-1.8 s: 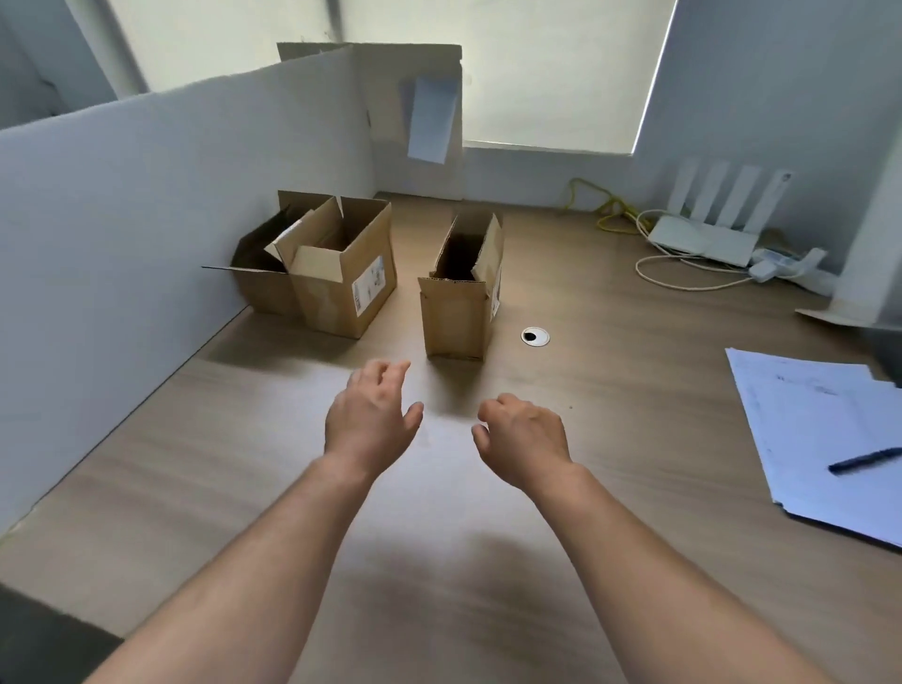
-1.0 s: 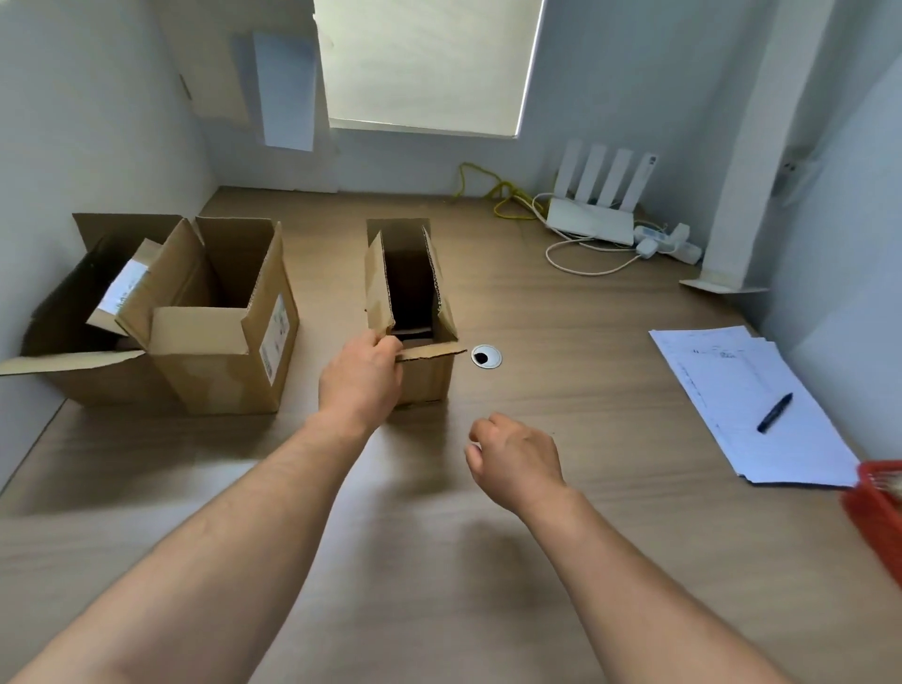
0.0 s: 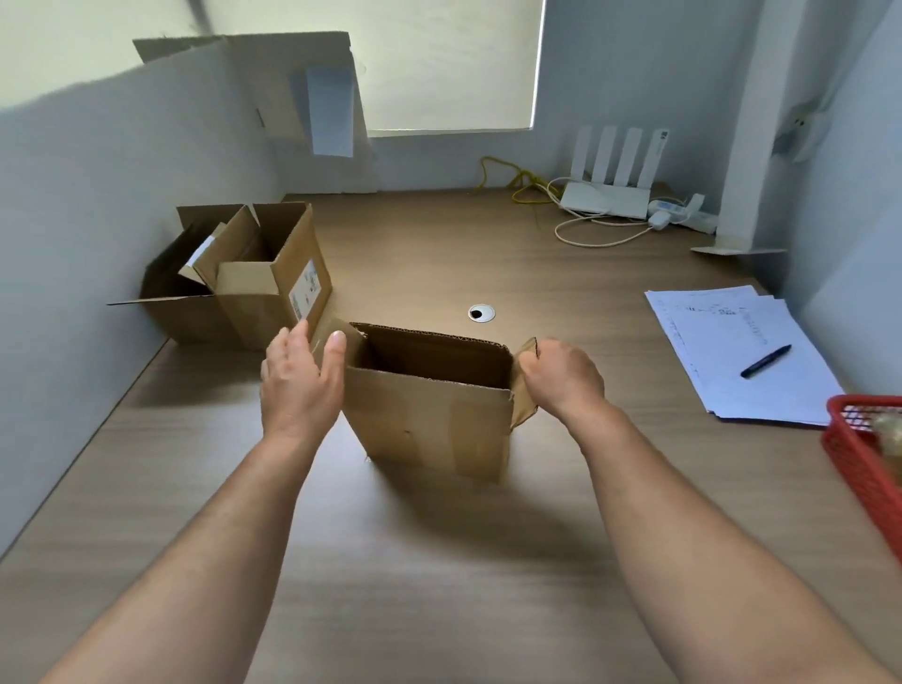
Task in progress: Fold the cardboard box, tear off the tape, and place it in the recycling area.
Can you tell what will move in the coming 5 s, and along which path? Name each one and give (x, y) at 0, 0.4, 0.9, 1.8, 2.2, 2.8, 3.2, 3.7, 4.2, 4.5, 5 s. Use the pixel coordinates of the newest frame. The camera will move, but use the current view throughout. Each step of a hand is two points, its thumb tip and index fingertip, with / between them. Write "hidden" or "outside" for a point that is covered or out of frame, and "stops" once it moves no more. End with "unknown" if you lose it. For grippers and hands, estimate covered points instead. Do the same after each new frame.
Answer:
narrow cardboard box with scribbled shipping label: (430, 402) (423, 433) (404, 460) (330, 427) (317, 472) (321, 470) (322, 467) (329, 459) (330, 454) (334, 442) (342, 432)
piece of clear yellowish packing tape: hidden hidden hidden (282, 354) (370, 443) (370, 443) (375, 433) (382, 419) (387, 413) (386, 379) (382, 368)
left hand: (333, 333)/(302, 321) (271, 358)/(322, 410) (260, 386)/(315, 430) (222, 373)/(244, 346) (337, 430)/(336, 396) (345, 427)/(345, 382) (345, 419)/(347, 376) (357, 400)/(349, 363) (367, 466)/(360, 369) (372, 424)/(358, 346) (377, 394)/(360, 332)
right hand: (535, 359)/(537, 371) (514, 341)/(496, 388) (476, 431)/(467, 440) (425, 452)/(395, 459) (408, 500)/(420, 502) (406, 413)/(375, 390) (392, 395)/(387, 396) (405, 386)/(400, 390) (431, 374)/(424, 379) (428, 366)/(425, 346) (388, 409)/(414, 394)

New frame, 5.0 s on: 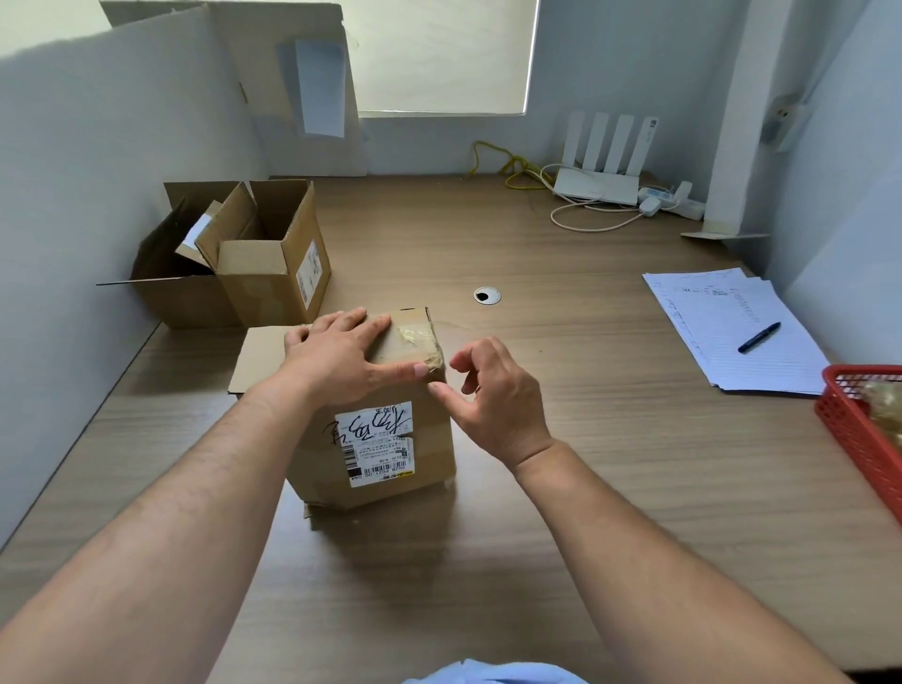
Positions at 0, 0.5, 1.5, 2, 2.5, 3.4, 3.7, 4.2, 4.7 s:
narrow cardboard box with scribbled shipping label: (366, 412) (362, 416) (358, 422) (356, 424) (358, 423) (361, 418) (363, 414) (348, 419) (360, 422)
piece of clear yellowish packing tape: (420, 341) (425, 350) (426, 362) (444, 371) (441, 363) (466, 368) (456, 367) (451, 388) (461, 398)
left hand: (426, 364)/(389, 307) (423, 380)/(389, 315) (426, 414)/(394, 332) (427, 416)/(394, 334) (451, 400)/(392, 338) (451, 374)/(387, 344) (457, 365)/(385, 335) (428, 340)/(373, 335) (447, 468)/(420, 329)
right hand: (433, 381)/(459, 365) (460, 358)/(463, 364) (402, 355)/(424, 339) (481, 360)/(480, 349) (432, 349)/(443, 362) (469, 370)/(475, 367) (465, 371)/(466, 356) (461, 372)/(465, 372) (466, 387)/(469, 374)

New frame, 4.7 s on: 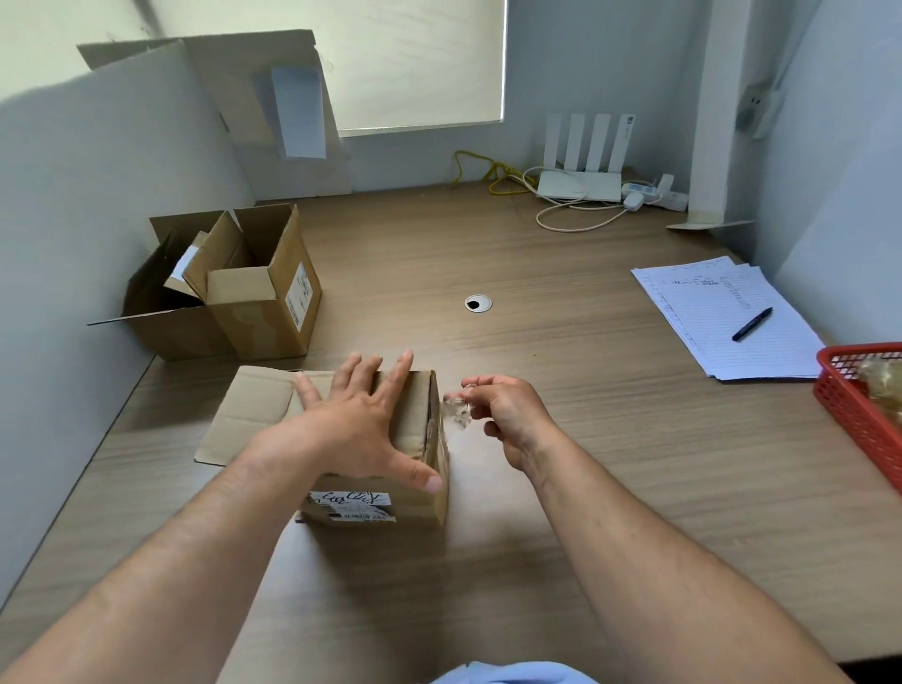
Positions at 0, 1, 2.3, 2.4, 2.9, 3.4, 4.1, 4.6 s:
narrow cardboard box with scribbled shipping label: (352, 444) (449, 449) (438, 460) (438, 460) (439, 463) (440, 460) (435, 465) (428, 472)
piece of clear yellowish packing tape: (455, 410) (429, 403) (424, 424) (427, 423) (444, 416) (429, 427) (462, 406) (452, 418)
left hand: (442, 485)/(407, 346) (429, 497)/(343, 391) (431, 491)/(377, 389) (431, 493)/(379, 389) (432, 494)/(380, 391) (432, 490)/(379, 391) (424, 498)/(379, 396) (406, 509)/(373, 398)
right hand: (458, 400)/(461, 386) (441, 370)/(432, 372) (424, 405)/(430, 403) (428, 409)/(439, 385) (455, 394)/(445, 401) (426, 414)/(430, 394) (484, 387)/(479, 377) (460, 402)/(461, 391)

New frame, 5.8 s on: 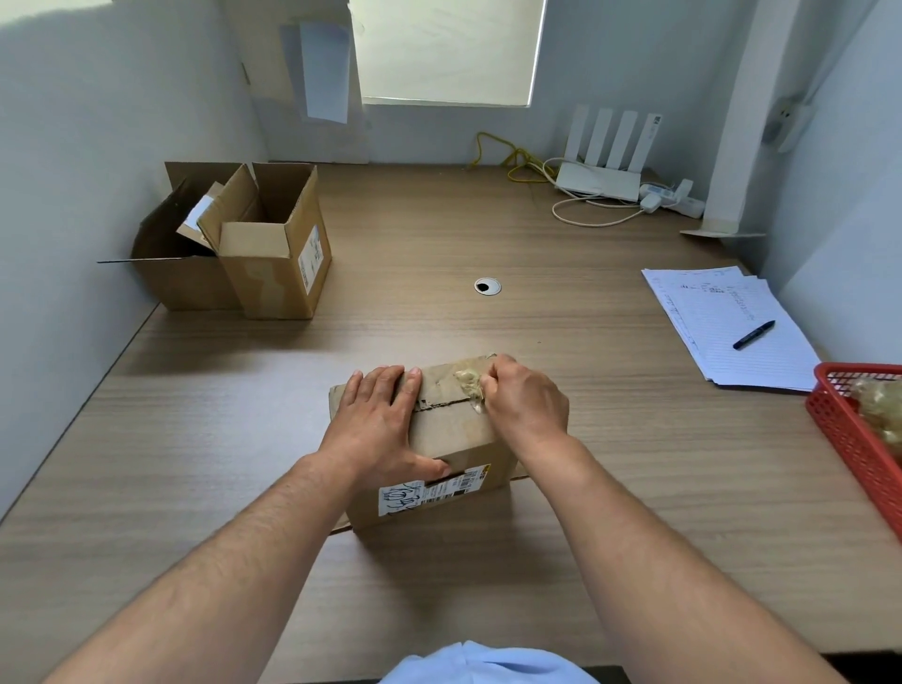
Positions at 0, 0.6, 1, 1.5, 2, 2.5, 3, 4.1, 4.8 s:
narrow cardboard box with scribbled shipping label: (427, 441) (422, 442) (414, 446) (386, 461) (367, 433) (377, 454) (377, 453) (371, 468) (367, 465)
piece of clear yellowish packing tape: (471, 385) (494, 378) (495, 384) (469, 406) (473, 411) (455, 440) (455, 438) (421, 371) (430, 389)
left hand: (452, 462)/(416, 357) (464, 461)/(421, 357) (454, 468)/(413, 362) (429, 494)/(390, 369) (432, 497)/(408, 365) (430, 528)/(426, 398) (431, 527)/(426, 395) (434, 436)/(400, 358) (440, 463)/(406, 369)
right hand: (489, 369)/(493, 373) (500, 368)/(505, 364) (477, 379)/(509, 384) (478, 400)/(478, 418) (489, 357)/(484, 394) (478, 395)/(458, 396) (478, 392)/(464, 389) (461, 409)/(464, 426) (493, 402)/(496, 391)

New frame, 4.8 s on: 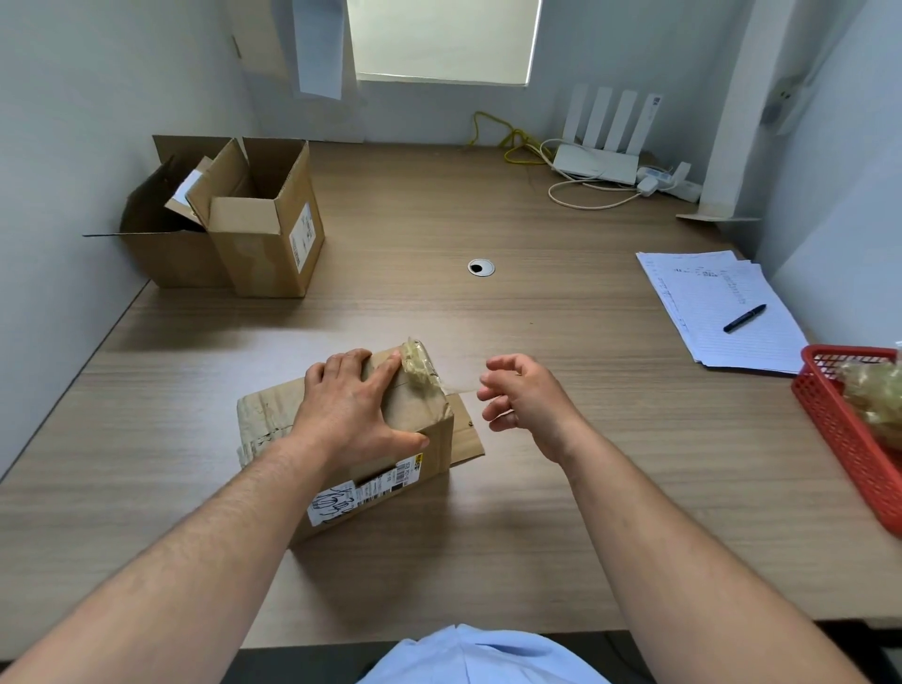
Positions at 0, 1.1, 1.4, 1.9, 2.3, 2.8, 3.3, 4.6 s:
narrow cardboard box with scribbled shipping label: (355, 437) (342, 423) (348, 436) (347, 428) (342, 422) (344, 423) (345, 419) (346, 411)
piece of clear yellowish packing tape: (419, 364) (429, 393) (436, 426) (431, 421) (428, 418) (428, 428) (428, 418) (413, 338)
left hand: (427, 436)/(395, 344) (413, 479)/(402, 376) (416, 496)/(418, 399) (410, 487)/(415, 393) (406, 481)/(412, 390) (401, 484)/(414, 396) (403, 480)/(413, 388) (415, 422)/(398, 338)
right hand: (481, 377)/(485, 366) (452, 386)/(455, 396) (456, 372)/(456, 397) (449, 377)/(460, 382) (459, 352)/(455, 364) (440, 372)/(448, 388) (446, 369)/(455, 374) (425, 346)/(423, 330)

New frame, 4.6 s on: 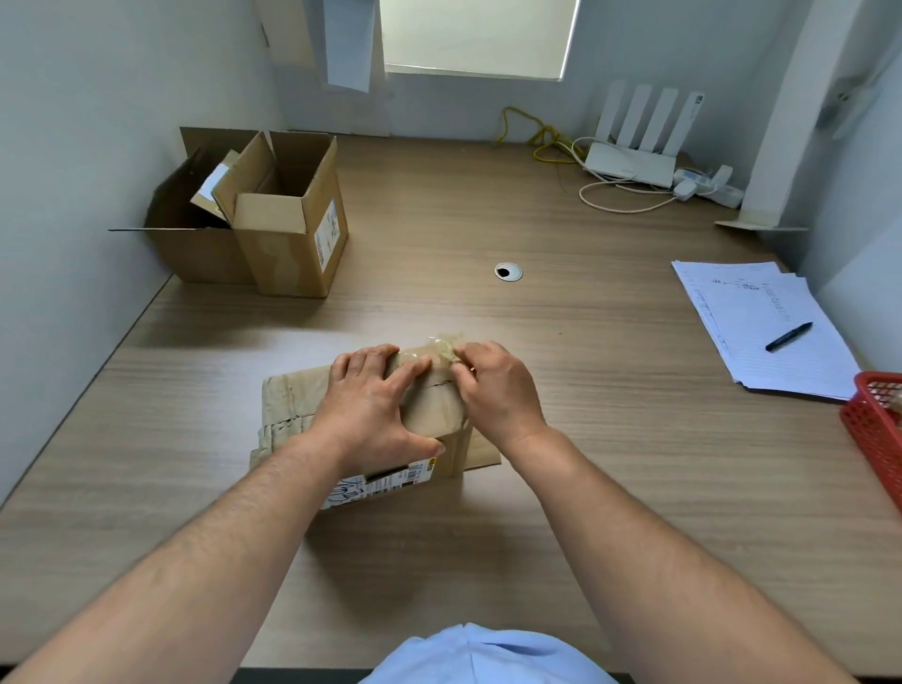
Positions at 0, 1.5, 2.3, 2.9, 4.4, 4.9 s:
narrow cardboard box with scribbled shipping label: (371, 427) (375, 443) (611, 440) (784, 443) (601, 457) (553, 464)
piece of clear yellowish packing tape: (443, 351) (481, 372) (786, 348) outside outside outside
left hand: (443, 443)/(427, 351) (446, 485)/(448, 379) (693, 483)/(678, 375) (866, 476)/(833, 378) (702, 489)/(661, 381) (522, 464)/(457, 388)
right hand: (456, 361)/(453, 343) (480, 379)/(481, 383) (803, 359)/(814, 362) outside (676, 391)/(670, 363) (615, 424)/(627, 372)

